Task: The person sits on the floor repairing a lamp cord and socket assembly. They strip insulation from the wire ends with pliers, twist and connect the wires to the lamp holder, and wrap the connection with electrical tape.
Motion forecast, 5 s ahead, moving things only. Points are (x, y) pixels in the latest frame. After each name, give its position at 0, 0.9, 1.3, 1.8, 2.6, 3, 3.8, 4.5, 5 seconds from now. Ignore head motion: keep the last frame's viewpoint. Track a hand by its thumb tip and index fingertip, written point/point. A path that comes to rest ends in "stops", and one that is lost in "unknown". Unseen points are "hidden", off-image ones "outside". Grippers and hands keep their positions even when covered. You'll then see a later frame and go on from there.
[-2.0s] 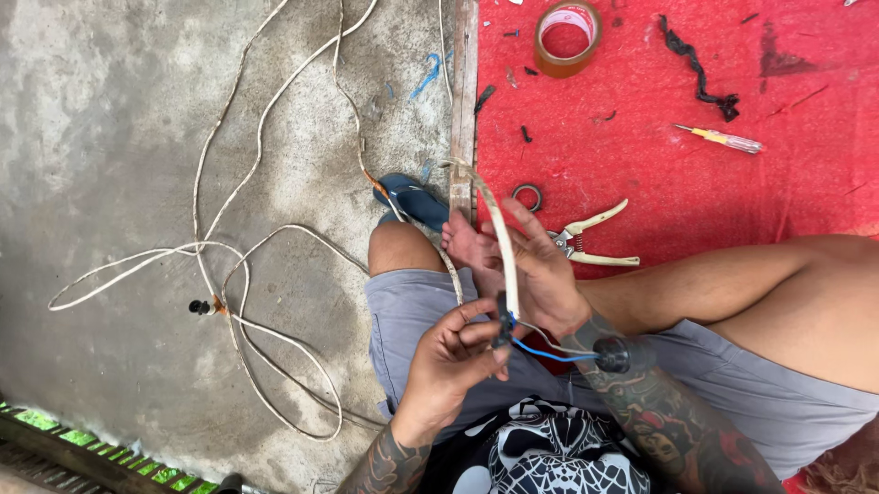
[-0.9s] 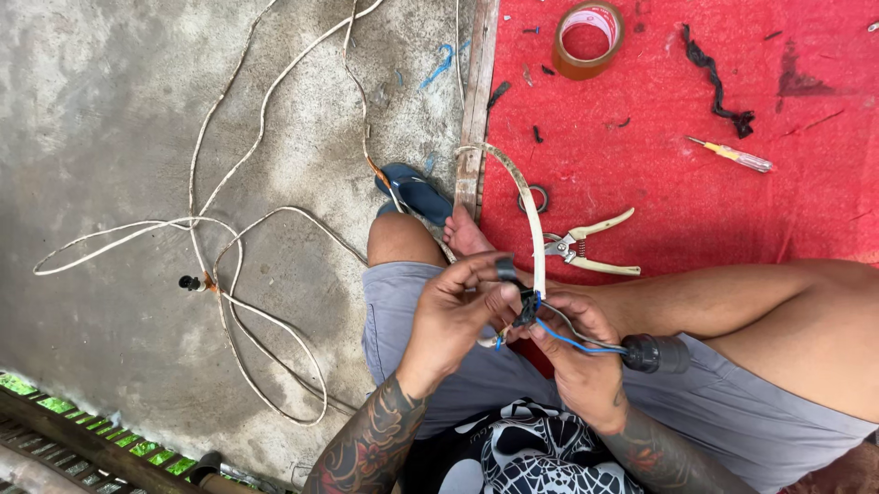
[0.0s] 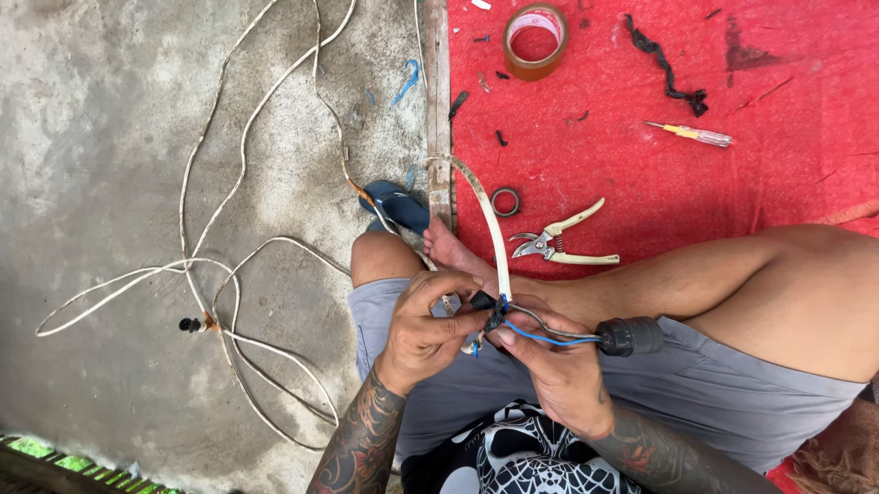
white cord with black lamp socket: (503, 302) (513, 295) (483, 283) (502, 289) (495, 295) (489, 311) (447, 297) (480, 301) (481, 306)
left hand: (479, 321)/(490, 315) (498, 340)/(497, 298) (471, 327)/(471, 298) (481, 327)/(485, 309) (474, 325)/(476, 307) (483, 337)/(470, 326) (457, 318)/(433, 322) (475, 336)/(458, 329) (464, 332)/(458, 337)
right hand: (511, 337)/(505, 308) (513, 330)/(513, 318) (540, 364)/(507, 319) (499, 327)/(501, 295) (500, 298)/(501, 298) (469, 318)/(474, 313) (494, 290)/(477, 261) (479, 320)/(468, 292) (494, 325)/(469, 333)

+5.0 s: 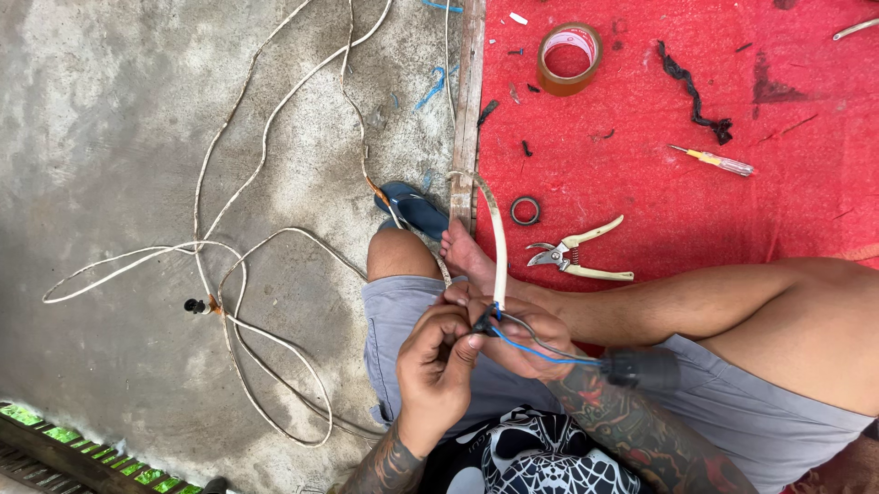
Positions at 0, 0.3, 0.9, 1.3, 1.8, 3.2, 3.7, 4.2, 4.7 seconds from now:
white cord with black lamp socket: (496, 309) (524, 323) (485, 296) (481, 286) (488, 292) (505, 299) (507, 294) (527, 282) (595, 326)
left hand: (477, 333)/(471, 337) (492, 349)/(492, 333) (469, 327)/(472, 310) (468, 313)/(465, 296) (472, 316)/(476, 315) (480, 313)/(459, 323) (474, 317)/(463, 311) (506, 313)/(493, 305) (586, 339)/(599, 340)
right hand: (507, 328)/(482, 335) (514, 352)/(511, 348) (478, 353)/(469, 267) (493, 310)/(488, 308) (490, 284)/(490, 286) (498, 327)/(480, 324) (492, 324)/(488, 296) (511, 297)/(510, 296) (667, 471)/(617, 445)

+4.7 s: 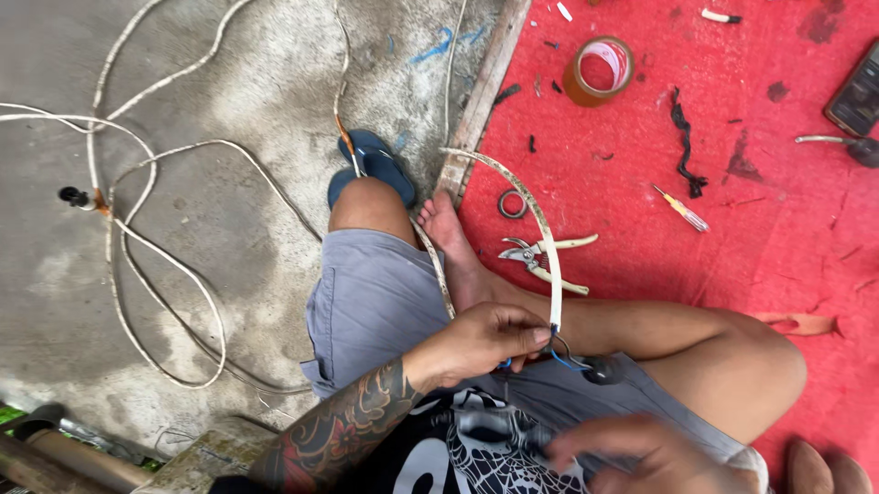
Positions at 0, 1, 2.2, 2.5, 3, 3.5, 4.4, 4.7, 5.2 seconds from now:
white cord with black lamp socket: (554, 329) (568, 323) (579, 309) (570, 286) (549, 324) (562, 310) stops
long crumpled black tape strip: (685, 141) (685, 141) (685, 141) (685, 141) (685, 141) (671, 145) (542, 120) outside (519, 196)
left hand: (543, 339)/(549, 342) (569, 353)/(550, 339) (553, 365)/(554, 347) (535, 351)/(532, 334) (521, 340)/(522, 329) (473, 292)/(468, 266) (503, 59)/(517, 75) outside/(439, 14) (510, 278)/(527, 248)
right hand: (592, 470)/(552, 440) (701, 213)/(660, 251) (575, 386)/(559, 356) (552, 375)/(537, 343) (669, 159)/(713, 129) (659, 143)/(663, 127) (598, 204)/(594, 197) (617, 187)/(623, 163) (633, 264)/(646, 238)

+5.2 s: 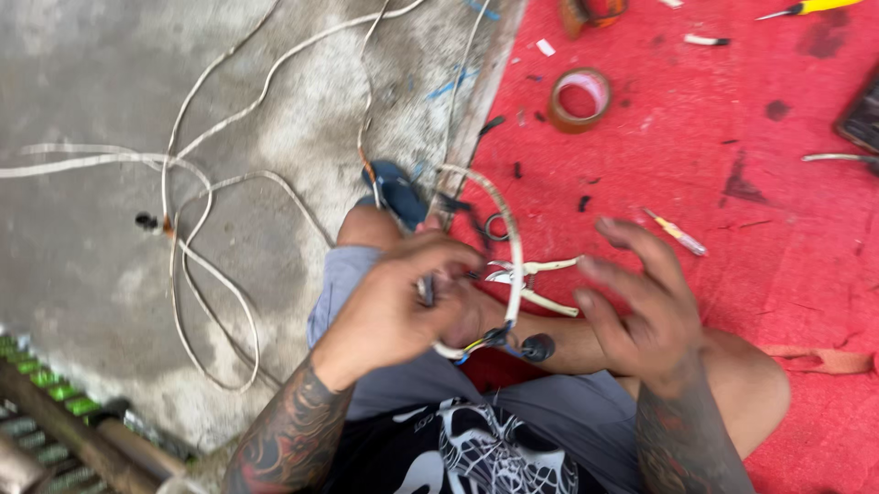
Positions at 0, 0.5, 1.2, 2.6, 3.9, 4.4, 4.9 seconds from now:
long crumpled black tape strip: (460, 220) (523, 356) (488, 447) (539, 443) (490, 350) (454, 362) (481, 371)
left hand: (457, 295)/(471, 268) (485, 356)/(495, 338) (466, 443)/(474, 430) (483, 470)/(498, 416) (477, 329)/(503, 345) (451, 365)/(459, 345) (491, 388)/(504, 333)
right hand: (579, 285)/(584, 260) (573, 392)/(581, 373) (517, 457)/(523, 420) (584, 462)/(601, 454) (506, 402)/(497, 401) (463, 403)/(474, 370) (507, 376)/(512, 358)

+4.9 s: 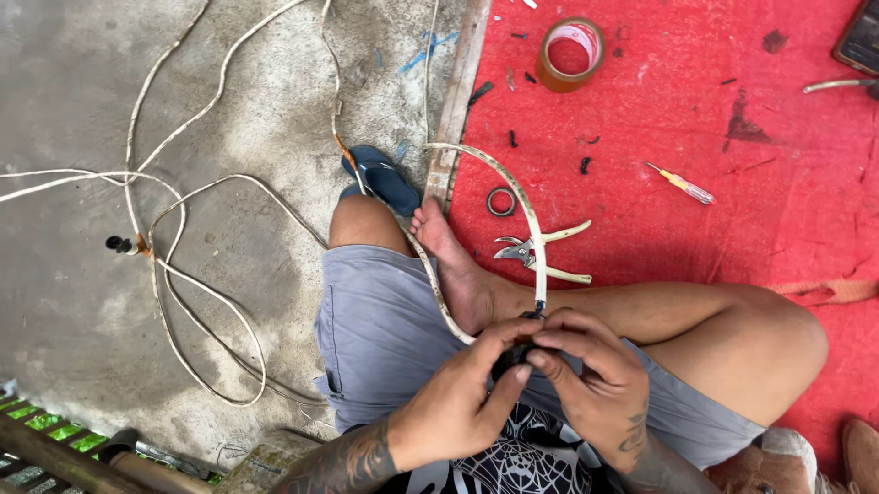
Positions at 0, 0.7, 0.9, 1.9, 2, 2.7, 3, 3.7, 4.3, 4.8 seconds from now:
white cord with black lamp socket: (540, 305) (540, 305) (540, 305) (540, 305) (540, 305) (507, 293) (476, 270) (472, 281) (487, 291) (505, 306)
long crumpled black tape strip: (514, 357) (576, 422) (651, 335) (570, 179) stops
short black tape piece: hidden hidden hidden hidden hidden (572, 354) (505, 290) (477, 287) (475, 271) (496, 307)
left hand: (526, 373)/(532, 313) (577, 439)/(572, 412) (561, 416)/(557, 368) (487, 360)/(483, 323) (506, 382)/(500, 335) (485, 339)/(473, 313) (441, 283)/(442, 274) (442, 301)/(449, 291) (476, 316)/(461, 287) (486, 304)/(493, 298)
right hand: (536, 356)/(541, 337) (614, 406)/(627, 408) (695, 303)/(684, 304) (529, 122)/(528, 107) (564, 113)/(562, 100) (586, 346)/(593, 340) (523, 285)/(533, 277) (496, 274)/(496, 272) (485, 263)/(476, 251) (510, 300)/(492, 285)

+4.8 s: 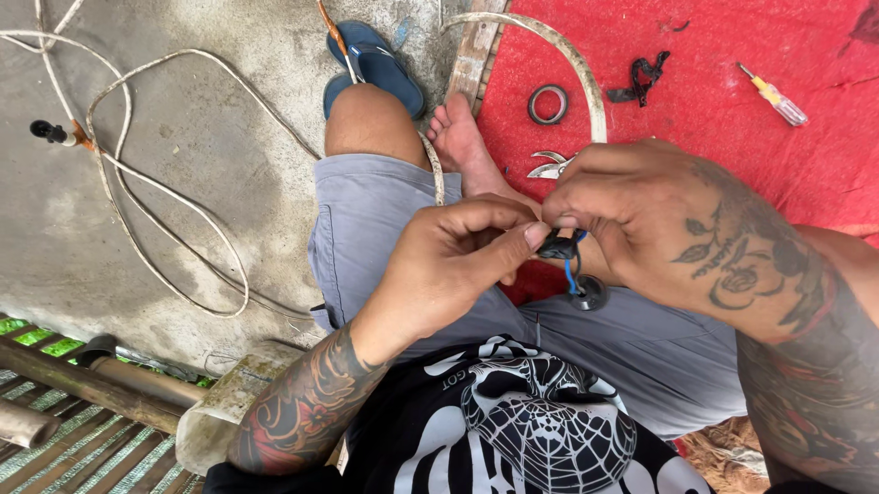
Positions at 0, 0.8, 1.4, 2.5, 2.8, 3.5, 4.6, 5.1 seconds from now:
white cord with black lamp socket: (566, 244) (589, 259) (589, 309) (610, 337) (622, 346) (623, 338) (513, 278) (542, 252)
short black tape piece: (555, 246) (585, 262) hidden (594, 355) (611, 365) (618, 356) hidden hidden
left hand: (541, 241)/(548, 233) (569, 269)/(571, 233) (548, 358)/(559, 328) (558, 386)/(566, 312) (574, 359)/(588, 345) (593, 348)/(590, 347) (506, 293)/(509, 292) (546, 271)/(548, 261)
right hand: (577, 238)/(557, 218) (591, 289)/(595, 242) (567, 342)/(591, 318) (602, 391)/(645, 368) (609, 411)/(653, 377) (615, 387)/(633, 373) (516, 330)/(510, 283) (548, 306)/(541, 270)

